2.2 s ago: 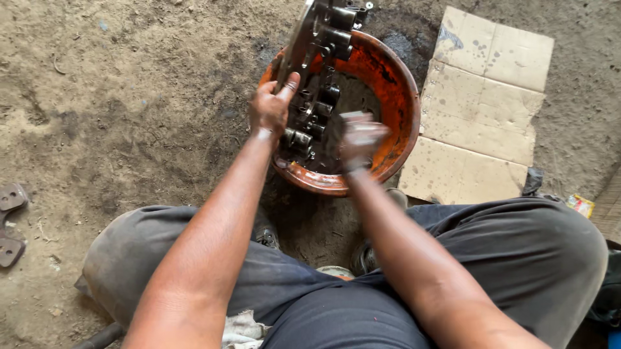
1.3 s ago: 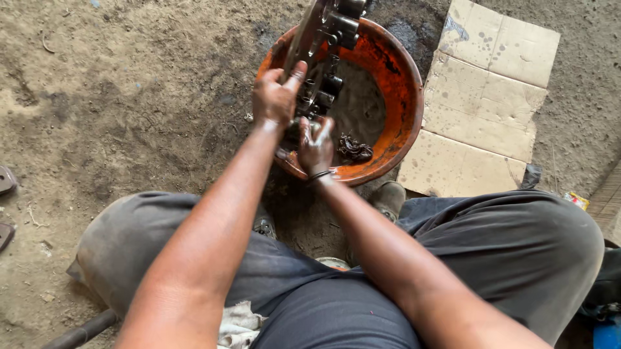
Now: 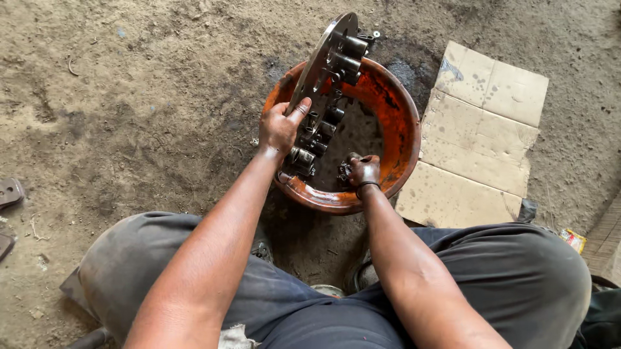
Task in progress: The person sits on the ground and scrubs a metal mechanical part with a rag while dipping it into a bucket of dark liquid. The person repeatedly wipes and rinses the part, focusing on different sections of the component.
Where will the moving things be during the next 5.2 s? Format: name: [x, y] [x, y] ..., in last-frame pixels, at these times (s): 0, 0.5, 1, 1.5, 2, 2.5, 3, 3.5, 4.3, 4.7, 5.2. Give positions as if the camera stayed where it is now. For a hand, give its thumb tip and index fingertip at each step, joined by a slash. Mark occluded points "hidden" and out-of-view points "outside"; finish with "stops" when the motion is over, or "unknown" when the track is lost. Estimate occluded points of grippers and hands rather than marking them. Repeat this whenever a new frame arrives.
round metal clutch plate with spring cups: [318, 95] [317, 93] [324, 114] [323, 114] [322, 111] [320, 117] [324, 115] [318, 115] [317, 100] stops
left hand: [309, 98]/[305, 104] [313, 103]/[311, 111] [293, 147]/[303, 131] [292, 161]/[298, 150] [285, 155]/[289, 154] [295, 159]/[292, 163] [294, 170]/[291, 166] [290, 169]/[291, 157] [315, 102]/[308, 92] [310, 104]/[305, 94] [311, 106]/[307, 96]
right hand: [354, 159]/[365, 159] [355, 71]/[358, 64] [333, 63]/[343, 57] [336, 66]/[351, 62] [333, 70]/[349, 62] [327, 76]/[345, 51] [328, 78]/[347, 53] [323, 75]/[343, 57] [305, 173]/[308, 158] [305, 167]/[303, 159] [303, 171]/[304, 163]

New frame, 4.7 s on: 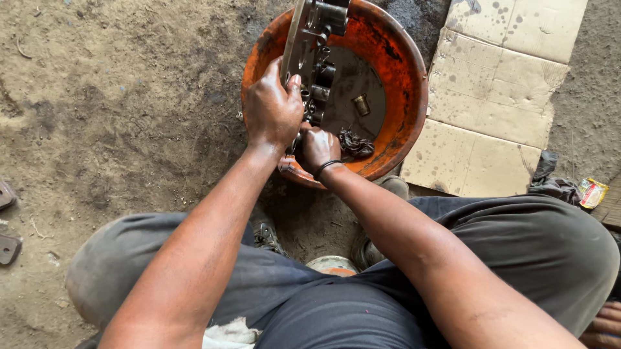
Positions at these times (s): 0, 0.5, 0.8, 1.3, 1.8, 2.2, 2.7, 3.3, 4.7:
round metal clutch plate with spring cups: [307, 63] [305, 66] [303, 67] [303, 62] [299, 66] [299, 69] [300, 70] [303, 70] [296, 70]
right hand: [300, 142]/[298, 133] [299, 146]/[299, 137] [299, 144]/[299, 134] [301, 137]/[299, 132] [297, 143]/[298, 135] [294, 155]/[287, 130] [304, 138]/[301, 134] [295, 153]/[291, 139] [294, 147]/[297, 139]

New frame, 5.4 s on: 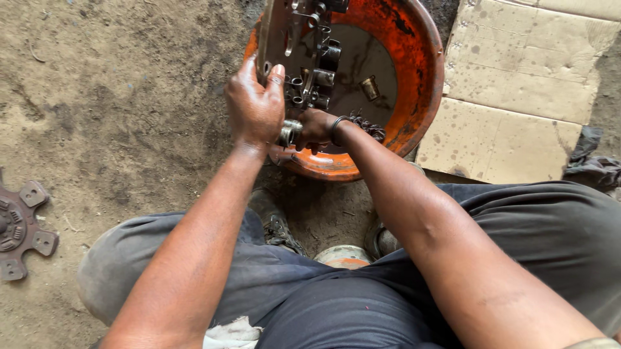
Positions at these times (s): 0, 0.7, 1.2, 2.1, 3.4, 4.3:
left hand: [277, 67]/[279, 67] [276, 62]/[276, 56] [276, 62]/[275, 48] [277, 64]/[276, 51] [272, 52]/[273, 53] [269, 51]/[269, 46]
right hand: [300, 149]/[297, 133] [296, 137]/[288, 113] [294, 136]/[286, 115] [292, 137]/[290, 115] [297, 126]/[298, 119] [295, 138]/[299, 128]

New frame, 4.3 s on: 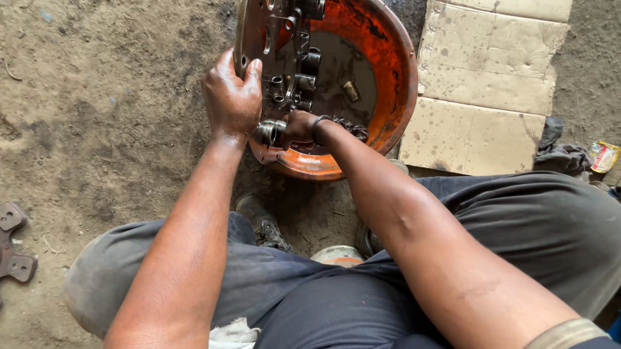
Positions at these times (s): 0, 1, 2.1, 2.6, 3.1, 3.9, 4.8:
round metal clutch plate with spring cups: [271, 58] [269, 59] [289, 55] [291, 55] [266, 49] [405, 196] [222, 58]
dark oily rag: [351, 130] [349, 113] [287, 73] [294, 64] [257, 108] hidden [223, 120]
left hand: [255, 59]/[256, 55] [228, 52]/[251, 69] [244, 45]/[268, 40] [247, 48]/[272, 47] [224, 41]/[245, 28] [283, 103]/[282, 60] [176, 59]/[191, 27]
right hand: [282, 145]/[286, 135] [343, 136]/[347, 119] [277, 47]/[272, 48] [281, 49]/[279, 45] [252, 92]/[259, 90] outside [247, 90]/[250, 87]

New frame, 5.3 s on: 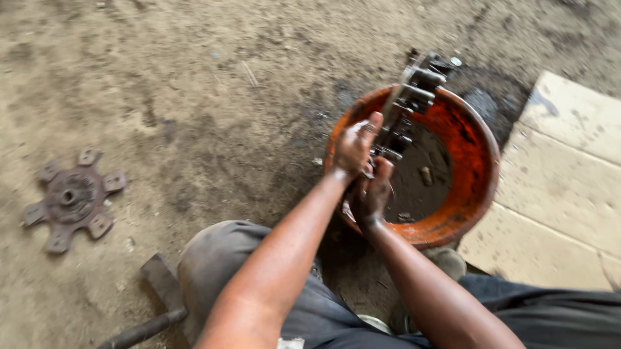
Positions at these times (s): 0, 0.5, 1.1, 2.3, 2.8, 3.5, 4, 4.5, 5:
dark oily rag: [369, 179] [394, 105] [398, 118] [382, 199] [382, 196] [374, 146] [374, 148] [378, 149] [367, 148]
left hand: [378, 115]/[385, 110] [370, 120]/[380, 104] [372, 114]/[383, 103] [366, 118]/[377, 112] [367, 117]/[373, 133] [368, 112]/[379, 122] [374, 111]/[379, 122] [371, 111]/[379, 122] [364, 109]/[371, 112]
right hand: [370, 161]/[376, 155] [402, 100]/[404, 103] [394, 126]/[408, 113] [392, 210]/[400, 190] [398, 208]/[396, 198] [367, 153]/[373, 150] [372, 154]/[380, 151] [372, 152]/[376, 151] [368, 153]/[371, 153]

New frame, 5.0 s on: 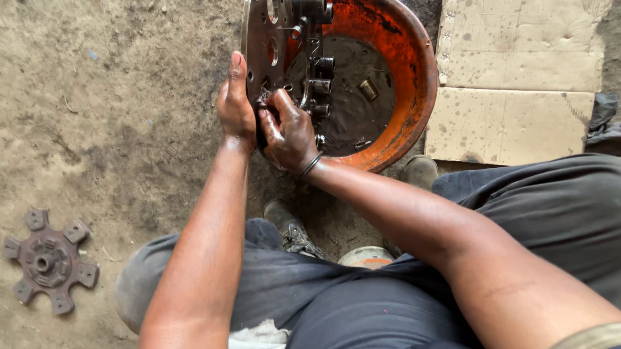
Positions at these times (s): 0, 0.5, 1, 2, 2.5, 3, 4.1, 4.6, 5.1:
dark oily rag: [265, 101] [282, 100] [260, 101] [255, 70] [263, 106] [269, 126] [307, 85] [345, 137] [347, 106]
left hand: [231, 61]/[256, 56] [232, 65]/[263, 62] [230, 66]/[260, 64] [226, 62]/[262, 66] [226, 65]/[259, 67] [229, 63]/[256, 87] [230, 63]/[254, 92] [231, 67]/[251, 90] [231, 65]/[251, 87]
right hand: [268, 106]/[274, 105] [273, 111]/[276, 106] [263, 109]/[268, 104] [259, 75]/[264, 71] [258, 122]/[262, 117] [267, 124]/[270, 121] [319, 74]/[323, 79] [362, 128]/[360, 118] [355, 123]/[349, 109]

